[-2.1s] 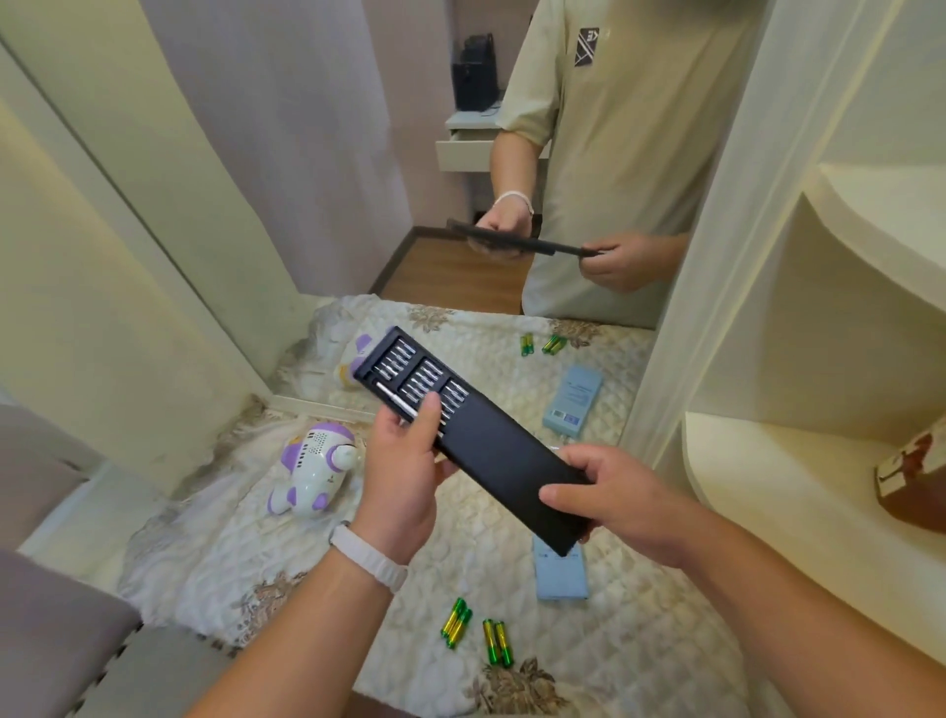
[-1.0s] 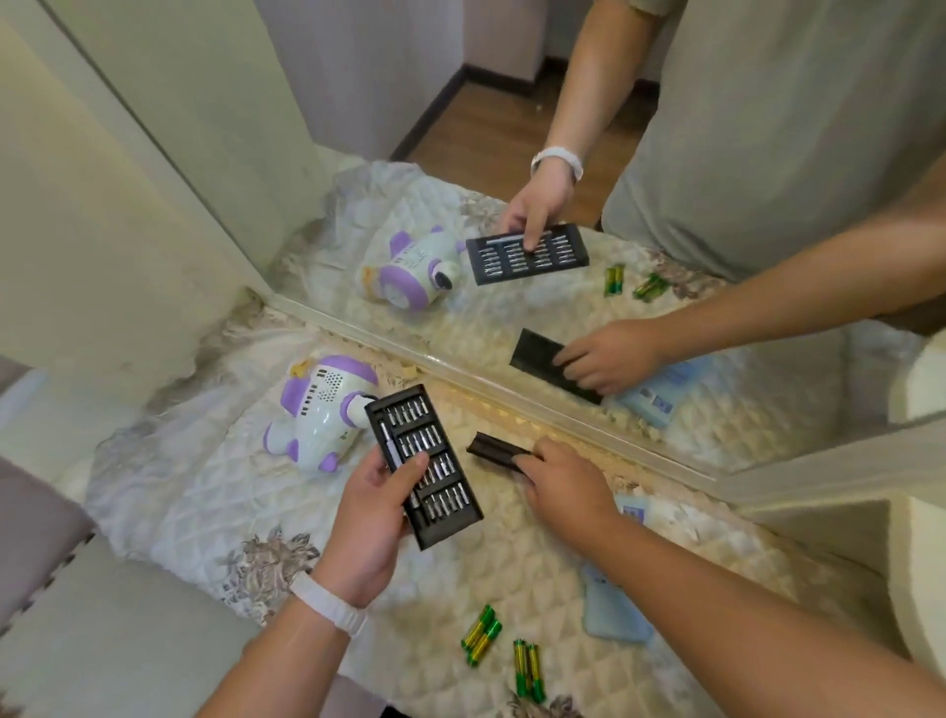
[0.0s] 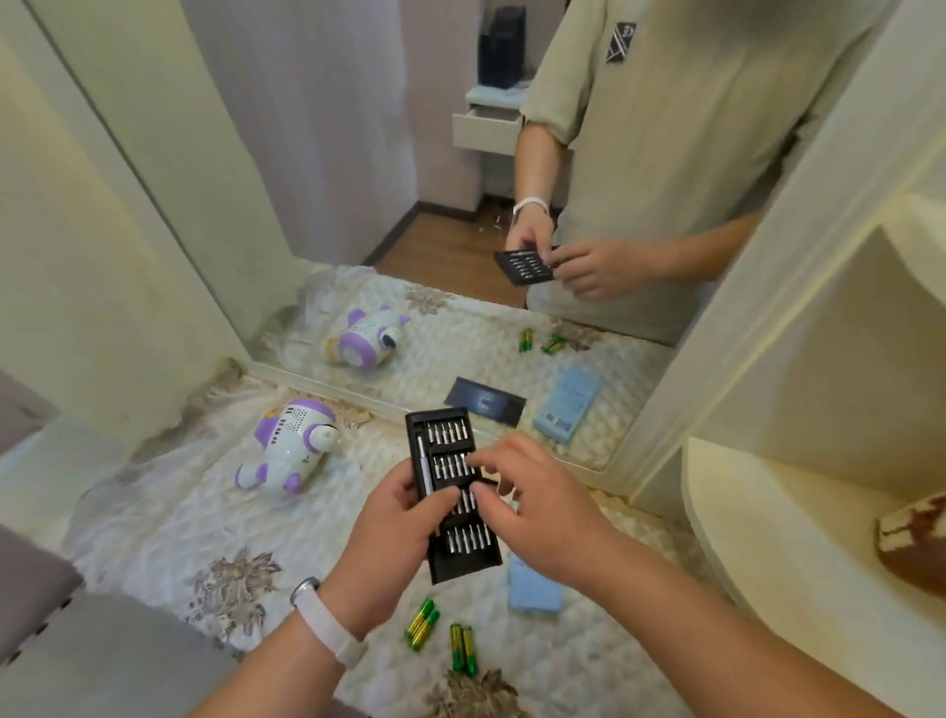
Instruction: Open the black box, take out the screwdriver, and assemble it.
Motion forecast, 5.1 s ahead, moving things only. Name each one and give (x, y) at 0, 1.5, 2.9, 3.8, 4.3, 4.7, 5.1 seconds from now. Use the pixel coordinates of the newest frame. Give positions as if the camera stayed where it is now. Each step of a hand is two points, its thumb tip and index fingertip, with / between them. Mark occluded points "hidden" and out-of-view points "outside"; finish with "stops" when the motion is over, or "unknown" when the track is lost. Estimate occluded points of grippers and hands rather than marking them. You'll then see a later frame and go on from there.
black screwdriver bit tray: (454, 493) (535, 506) (556, 537) (567, 532) (562, 537) (563, 527) (536, 547)
silver screwdriver handle: (426, 477) (519, 484) (539, 512) (547, 505) (542, 509) (540, 500) (510, 528)
left hand: (452, 493)/(459, 465) (538, 517)/(550, 476) (558, 544)/(574, 505) (557, 534)/(584, 507) (553, 539)/(579, 511) (552, 534)/(576, 509) (529, 569)/(551, 523)
right hand: (471, 485)/(459, 460) (543, 483)/(531, 472) (571, 509)/(559, 497) (591, 506)/(570, 488) (576, 505)/(563, 496) (623, 472)/(620, 480) (570, 524)/(555, 538)

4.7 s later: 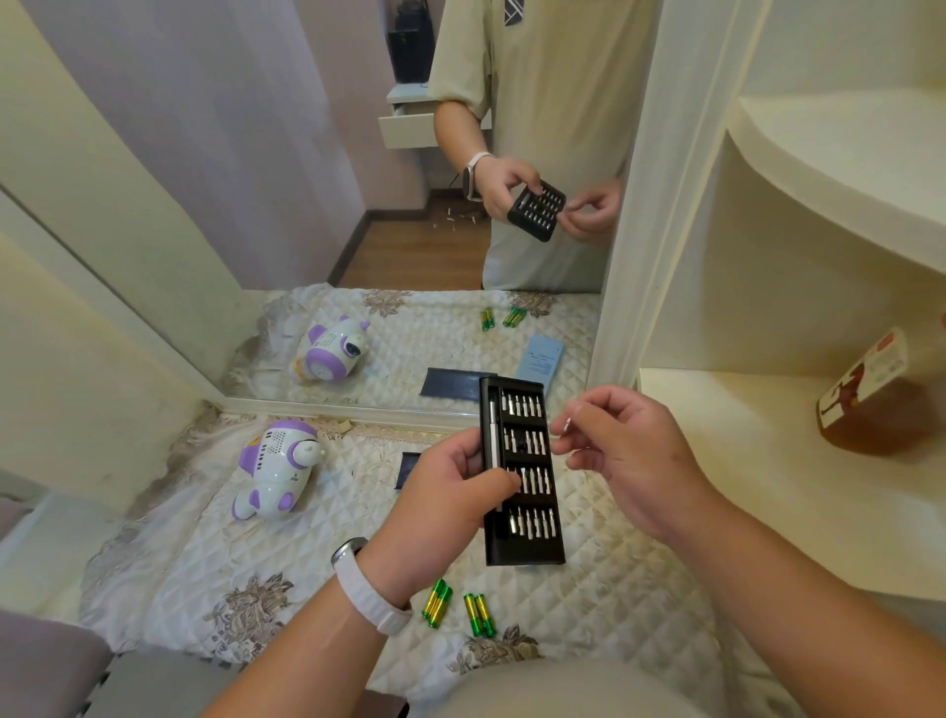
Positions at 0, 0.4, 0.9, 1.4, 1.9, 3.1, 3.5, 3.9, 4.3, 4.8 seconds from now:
black screwdriver bit tray: (520, 471) (496, 492) (436, 509) (275, 494) (235, 501) (375, 542) (392, 538) (384, 523) (372, 518) (372, 518)
silver screwdriver handle: (495, 452) (468, 481) (403, 509) (249, 510) (183, 522) (272, 520) (265, 526) (256, 519) (284, 490) (306, 467)
left hand: (513, 479)/(528, 451) (490, 511)/(505, 468) (410, 493)/(384, 434) (259, 487)/(238, 456) (192, 497)/(198, 466) (276, 500)/(277, 490) (270, 509)/(269, 501) (259, 503)/(262, 494) (288, 473)/(290, 465) (314, 450)/(313, 441)
right hand: (566, 409)/(564, 416) (527, 467)/(515, 482) (431, 494)/(416, 492) (268, 483)/(263, 493) (224, 489)/(247, 500) (376, 530)/(375, 555) (392, 529)/(396, 552) (398, 512)/(397, 533) (388, 506)/(378, 486) (343, 466)/(353, 452)

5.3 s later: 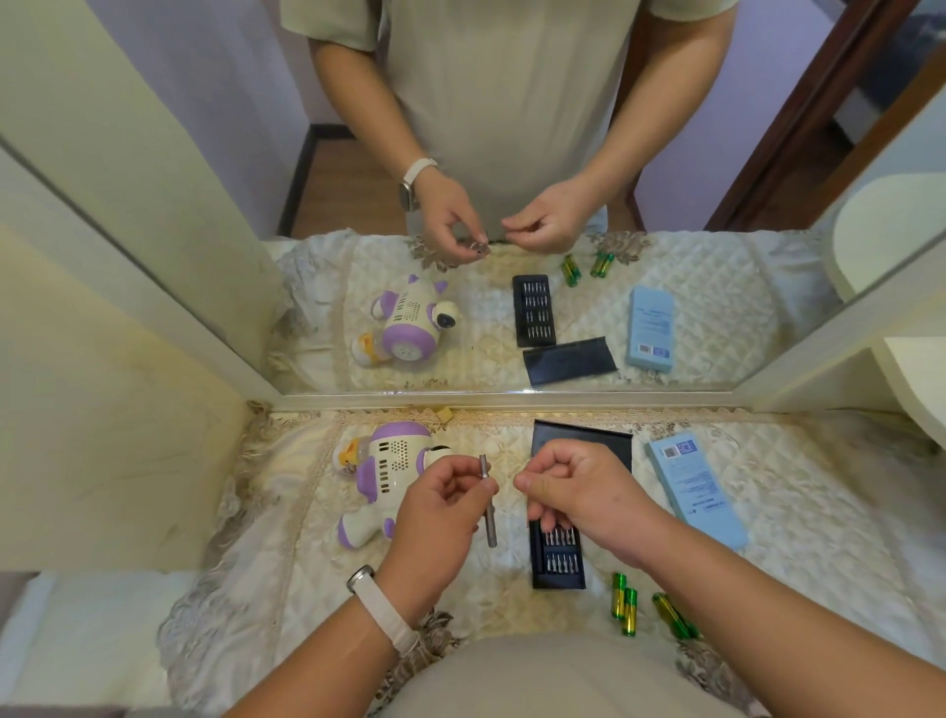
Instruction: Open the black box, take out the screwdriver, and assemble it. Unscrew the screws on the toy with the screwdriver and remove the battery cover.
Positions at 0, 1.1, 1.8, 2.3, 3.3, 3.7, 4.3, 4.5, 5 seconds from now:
silver screwdriver handle: (488, 500) (494, 471) (504, 506) (503, 507) (493, 498) (488, 483) (545, 497) (569, 503) (553, 503)
small metal screwdriver bit: hidden (510, 455) hidden hidden hidden (459, 470) (517, 485) (542, 491) (495, 487)
white and purple toy bubble gun: (393, 472) (393, 472) (393, 472) (393, 472) (393, 472) (393, 472) (399, 465) (399, 459) (406, 455)
left hand: (492, 480)/(491, 469) (494, 477)/(510, 463) (493, 505)/(515, 504) (499, 506)/(520, 501) (485, 472)/(478, 475) (470, 475)/(462, 486) (448, 511)/(407, 461) (435, 501)/(404, 455) (431, 499)/(389, 430)
right hand: (512, 480)/(523, 486) (510, 454)/(503, 460) (513, 508)/(495, 491) (512, 511)/(505, 502) (501, 501)/(500, 483) (492, 486)/(493, 496) (545, 497)/(543, 509) (571, 505)/(570, 516) (533, 499)/(538, 502)

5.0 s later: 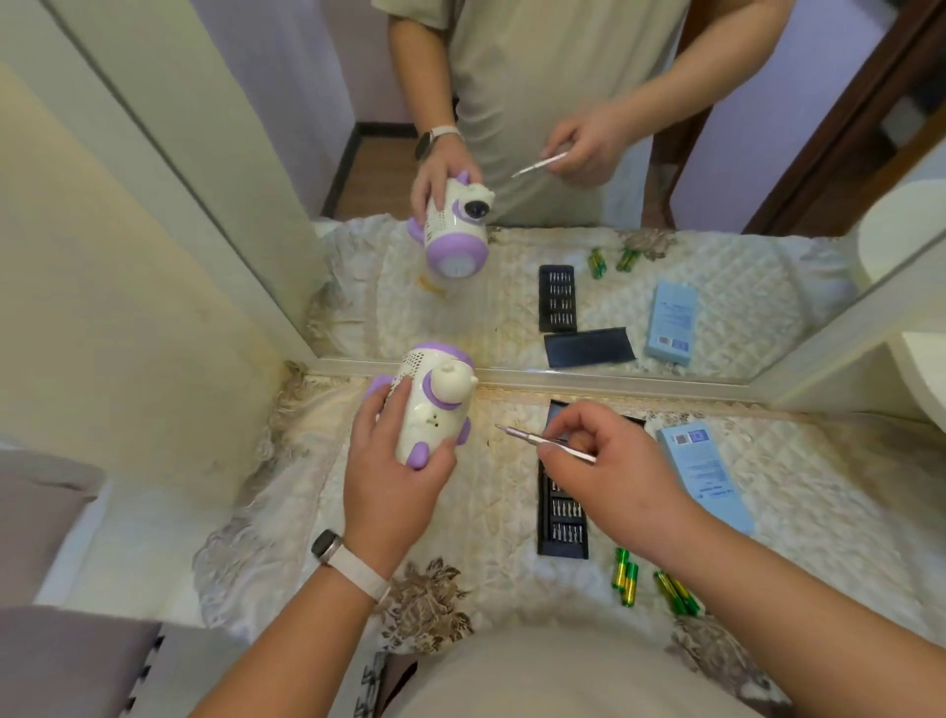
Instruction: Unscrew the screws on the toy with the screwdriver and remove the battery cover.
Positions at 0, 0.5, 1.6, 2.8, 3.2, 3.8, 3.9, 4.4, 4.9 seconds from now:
silver screwdriver handle: (559, 447) (499, 411) (423, 354) (434, 337) (441, 335) (444, 340) (448, 342) (441, 344) (453, 341)
small metal screwdriver bit: (507, 429) (412, 381) (330, 316) (340, 324) (345, 326) (352, 332) (355, 333) (348, 331) (356, 331)
white and purple toy bubble gun: (429, 403) (372, 343) (265, 263) (310, 281) (312, 285) (319, 286) stops
left hand: (448, 442)/(415, 377) (405, 408)/(387, 292) (345, 345)/(322, 216) (379, 365)/(351, 233) (380, 365)/(356, 235) (388, 371)/(363, 240) stops
right hand: (541, 443)/(545, 445) (467, 414)/(490, 392) (387, 366)/(402, 366) (394, 341)/(410, 314) (402, 319)/(408, 304) (405, 315)/(414, 313) (410, 320)/(415, 311) (403, 357)/(407, 337) (411, 337)/(414, 314)

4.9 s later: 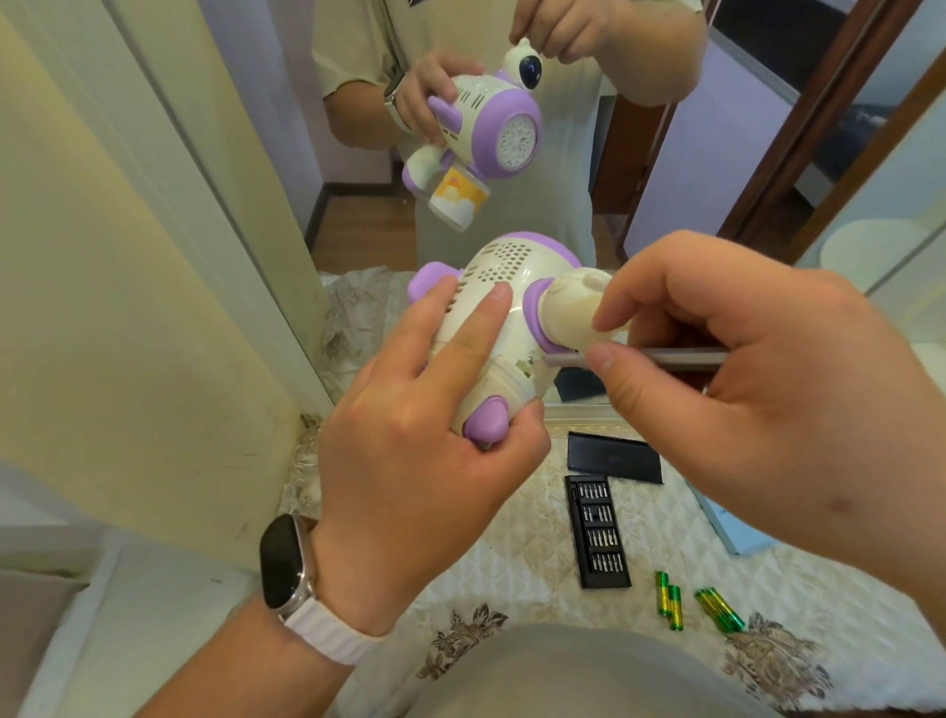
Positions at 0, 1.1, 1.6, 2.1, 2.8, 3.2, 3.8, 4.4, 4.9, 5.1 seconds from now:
silver screwdriver handle: (643, 358) (617, 351) (611, 350) (612, 355) (601, 355) (606, 371) (692, 445) (698, 491) (650, 517) (633, 528)
small metal screwdriver bit: (540, 358) (528, 353) (523, 352) (519, 352) (509, 355) (515, 373) (585, 431) (693, 441) (649, 476) (634, 493)
white and purple toy bubble gun: (504, 326) (497, 326) (494, 325) (490, 323) (479, 328) (483, 344) (521, 409) (606, 419) (647, 406) (641, 408)
left hand: (527, 396)/(493, 285) (518, 391)/(488, 290) (514, 386)/(483, 289) (507, 383)/(476, 286) (494, 390)/(467, 291) (502, 408)/(471, 304) (538, 470)/(507, 366) (630, 465)/(577, 380) (675, 449)/(620, 376) (669, 448)/(614, 382)
right hand: (595, 359)/(602, 339) (569, 341)/(572, 333) (570, 357)/(566, 327) (568, 338)/(563, 329) (553, 359)/(547, 334) (563, 373)/(553, 352) (675, 445)/(667, 453) (712, 497)/(694, 484) (652, 501)/(664, 509) (637, 512)/(648, 519)

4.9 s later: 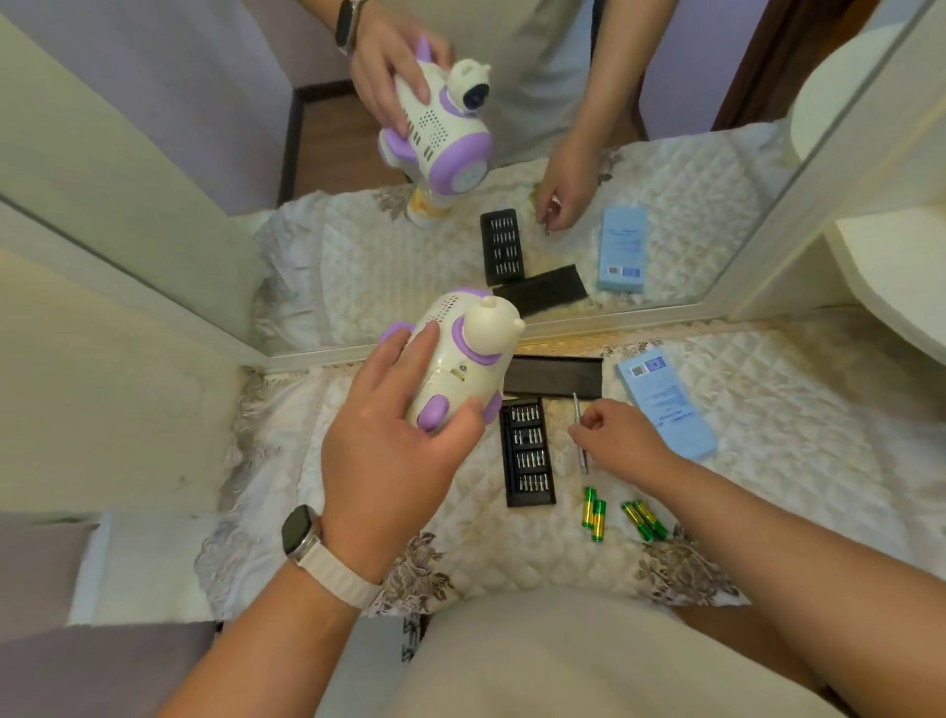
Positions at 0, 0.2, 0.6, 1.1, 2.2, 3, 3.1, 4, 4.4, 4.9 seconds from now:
white and purple toy bubble gun: (458, 355) (466, 354) (483, 337) (500, 329) (491, 342) (450, 359) (450, 356) (519, 316) (530, 312) (556, 292)
left hand: (477, 404)/(438, 322) (485, 399)/(444, 325) (507, 381)/(459, 311) (543, 382)/(492, 282) (527, 387)/(488, 307) (468, 385)/(437, 337) (465, 379)/(436, 335) (543, 392)/(427, 293) (594, 406)/(443, 313) (575, 403)/(435, 273)
right hand: (570, 424)/(582, 431) (565, 433)/(577, 439) (563, 416)/(573, 420) (582, 346)/(559, 328) (524, 366)/(536, 370) (551, 373)/(555, 375) (552, 371)/(553, 375) (572, 388)/(538, 290) (561, 415)/(510, 267) (549, 405)/(601, 169)

